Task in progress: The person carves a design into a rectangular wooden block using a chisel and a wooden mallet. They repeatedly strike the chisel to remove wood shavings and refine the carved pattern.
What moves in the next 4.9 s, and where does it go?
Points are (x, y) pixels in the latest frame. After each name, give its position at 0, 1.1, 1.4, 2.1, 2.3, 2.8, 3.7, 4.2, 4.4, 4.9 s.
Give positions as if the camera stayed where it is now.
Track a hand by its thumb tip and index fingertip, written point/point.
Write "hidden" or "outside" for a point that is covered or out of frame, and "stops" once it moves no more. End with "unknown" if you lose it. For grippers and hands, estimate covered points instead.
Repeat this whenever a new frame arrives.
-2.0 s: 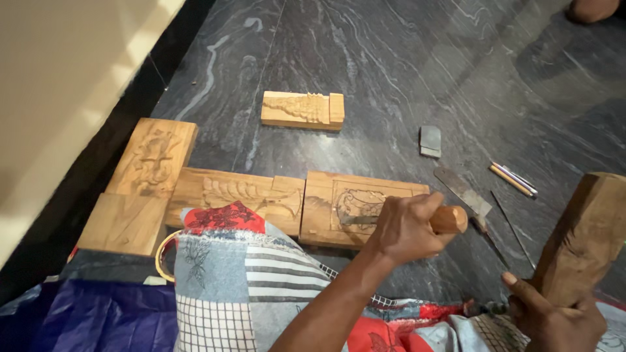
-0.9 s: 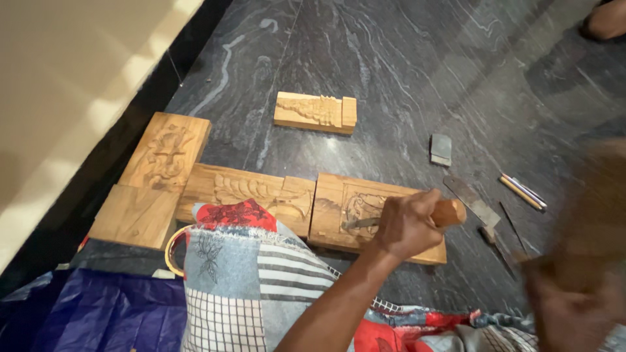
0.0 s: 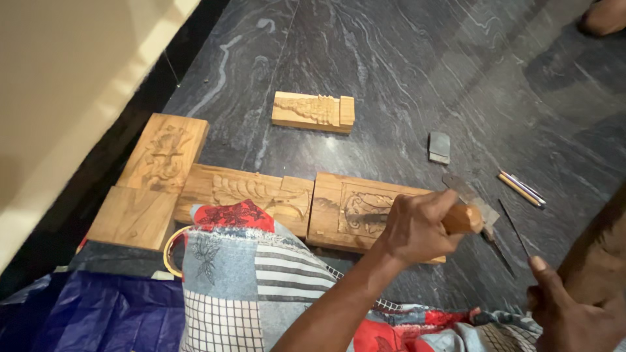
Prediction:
wooden-handled chisel: (457, 219) (442, 209) (438, 205) (432, 193) (463, 215) (447, 207) (443, 200) (440, 200) (435, 199) (456, 205)
wooden block mallet: (602, 259) (585, 217) (574, 219) (550, 222) (583, 231) (573, 226) (604, 259) (623, 246) (509, 209) (567, 215)
left hand: (465, 223)/(452, 210) (447, 218)/(435, 200) (439, 216)/(431, 199) (435, 198)/(423, 195) (462, 211)/(461, 204) (450, 210)/(438, 200) (449, 209)/(436, 195) (437, 202)/(431, 192) (438, 201)/(429, 192) (461, 206)/(451, 197)
right hand: (535, 262)/(557, 277) (512, 257)/(527, 252) (523, 263)/(536, 259) (494, 261)/(525, 260) (511, 263)/(544, 271) (505, 264)/(532, 270) (528, 261)/(562, 260) (544, 235)/(550, 241) (489, 251)/(520, 236) (501, 253)/(527, 260)

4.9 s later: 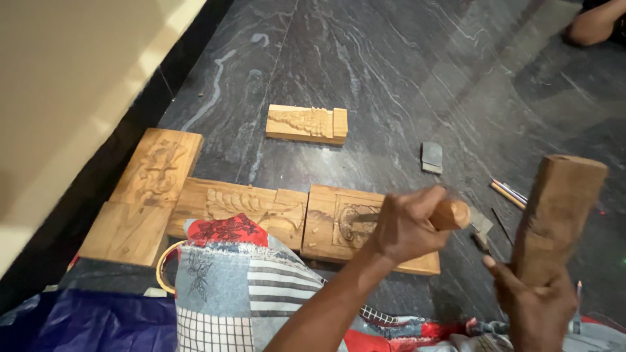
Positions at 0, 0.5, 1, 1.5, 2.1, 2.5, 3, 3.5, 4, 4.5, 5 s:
wooden-handled chisel: (445, 215) (433, 208) (425, 196) (426, 200) (412, 194) (441, 200) (433, 199) (426, 195) (432, 209) (419, 186) (421, 192)
wooden block mallet: (555, 223) (548, 228) (590, 237) (482, 203) (516, 220) (569, 220) (556, 220) (577, 235) (583, 249) (577, 230) (570, 211)
left hand: (450, 216)/(439, 207) (440, 213)/(426, 204) (437, 204)/(421, 190) (437, 202)/(422, 193) (431, 192)/(415, 191) (449, 204)/(435, 192) (439, 202)/(426, 193) (430, 199)/(419, 189) (442, 201)/(426, 207) (432, 190)/(418, 181) (429, 198)/(413, 188)
right hand: (491, 261)/(517, 268) (492, 268)/(520, 271) (526, 241)/(546, 247) (475, 249)/(506, 235) (475, 265)/(508, 257) (509, 254)/(531, 271) (501, 252)/(523, 267) (514, 248)/(542, 260) (525, 243)/(548, 258) (529, 239)/(546, 255) (504, 224)/(519, 229)

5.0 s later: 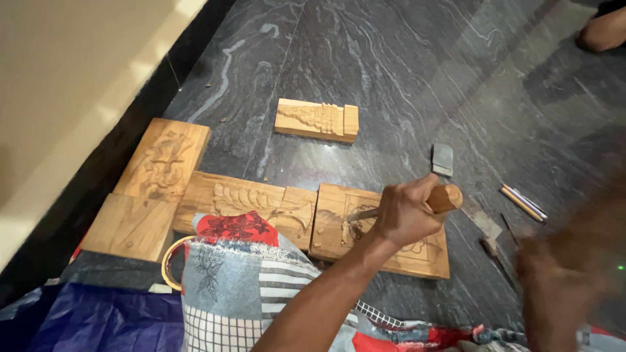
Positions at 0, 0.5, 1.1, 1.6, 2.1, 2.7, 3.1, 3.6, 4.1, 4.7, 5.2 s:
wooden-handled chisel: (440, 199) (442, 199) (446, 200) (445, 194) (443, 194) (474, 210) (449, 196) (447, 187) (448, 192) (443, 188) (452, 189)
wooden block mallet: (595, 225) (553, 229) (584, 231) (489, 199) (580, 194) (598, 249) (589, 234) (610, 267) (583, 186) (490, 198) (592, 233)
left hand: (448, 206)/(433, 195) (454, 198)/(438, 201) (453, 201)/(440, 196) (452, 198)/(439, 189) (433, 196)/(436, 187) (474, 202)/(467, 203) (454, 198)/(446, 191) (460, 187)/(444, 186) (446, 189)/(443, 187) (442, 189)/(438, 182) (458, 191)/(448, 182)
right hand: (525, 236)/(539, 241) (495, 265)/(529, 260) (518, 268)/(541, 281) (495, 241)/(511, 240) (503, 236)/(531, 235) (533, 260)/(554, 275) (528, 262)/(551, 278) (543, 254)/(574, 258) (525, 230)/(550, 220) (487, 248)/(520, 217) (526, 269)/(548, 280)

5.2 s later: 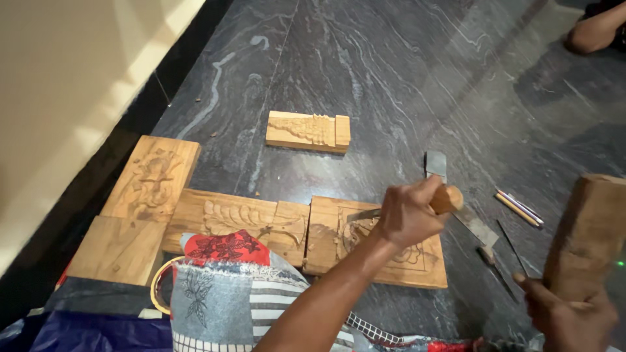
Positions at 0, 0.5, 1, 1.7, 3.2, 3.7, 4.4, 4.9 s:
wooden-handled chisel: (442, 200) (437, 196) (435, 193) (435, 192) (431, 173) (436, 183) (434, 184) (445, 186)
wooden block mallet: (585, 240) (582, 237) (495, 192) (520, 191) hidden (602, 207) (570, 177) (552, 219)
left hand: (448, 202)/(438, 194) (440, 197)/(433, 195) (434, 191)/(432, 190) (430, 197)/(427, 188) (436, 174)/(428, 168) (427, 188)/(429, 180) (426, 185)/(429, 175) (451, 182)/(437, 187)
right hand: (521, 279)/(544, 289) (521, 283)/(553, 283) (491, 242)/(517, 215) (484, 238)/(516, 220) (554, 257)/(576, 254) (542, 212)/(541, 214) (488, 223)/(525, 204) (492, 265)/(524, 254)

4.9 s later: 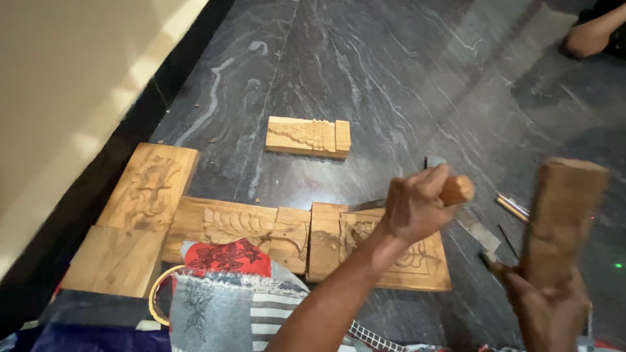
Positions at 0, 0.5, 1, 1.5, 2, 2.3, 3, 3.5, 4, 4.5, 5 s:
wooden-handled chisel: (451, 192) (439, 186) (443, 182) (443, 181) (443, 184) (438, 182) (376, 196) (305, 181) (332, 164) (287, 185) (331, 184)
wooden block mallet: (560, 225) (552, 235) (588, 223) (579, 176) (573, 185) (575, 178) (506, 255) (515, 259) (514, 258) (511, 262) (508, 261)
left hand: (457, 187)/(443, 192) (444, 188)/(438, 177) (438, 184)/(439, 177) (434, 181)/(437, 173) (437, 183)/(439, 177) (437, 183)/(432, 177) (380, 213)/(380, 192) (340, 187)/(344, 193) (342, 185)/(342, 194) (332, 187)/(328, 178) (352, 197)/(344, 208)
right hand: (499, 273)/(531, 261) (499, 280)/(539, 270) (521, 268)/(550, 269) (506, 222)/(548, 203) (502, 224)/(526, 226) (504, 218)/(526, 219) (491, 305)/(521, 280) (495, 309)/(522, 286) (495, 314)/(521, 287) (491, 316)/(517, 292) (487, 316)/(517, 292)

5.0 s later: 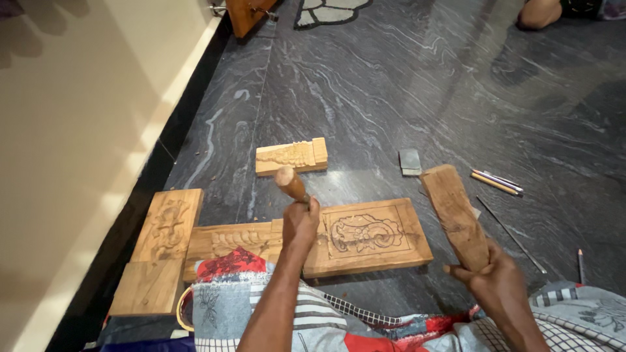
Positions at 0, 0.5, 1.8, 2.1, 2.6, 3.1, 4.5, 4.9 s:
wooden-handled chisel: (296, 191) (276, 189) (318, 184) (323, 185) (321, 183) (296, 180) (304, 183) (323, 190)
wooden block mallet: (456, 219) (456, 221) (454, 205) (541, 64) (335, 110) (463, 161) (446, 163) (453, 91)
left hand: (314, 197)/(314, 208) (308, 187)/(317, 201) (327, 196)/(325, 206) (329, 196)/(326, 202) (328, 195)/(325, 202) (320, 192)/(320, 209) (326, 193)/(321, 206) (333, 199)/(330, 206)
right hand: (446, 270)/(473, 244) (447, 269)/(472, 241) (446, 254)/(464, 241) (441, 81)/(462, 95) (389, 142)/(388, 117) (439, 216)/(469, 193) (432, 218)/(456, 195) (403, 136)/(420, 137)

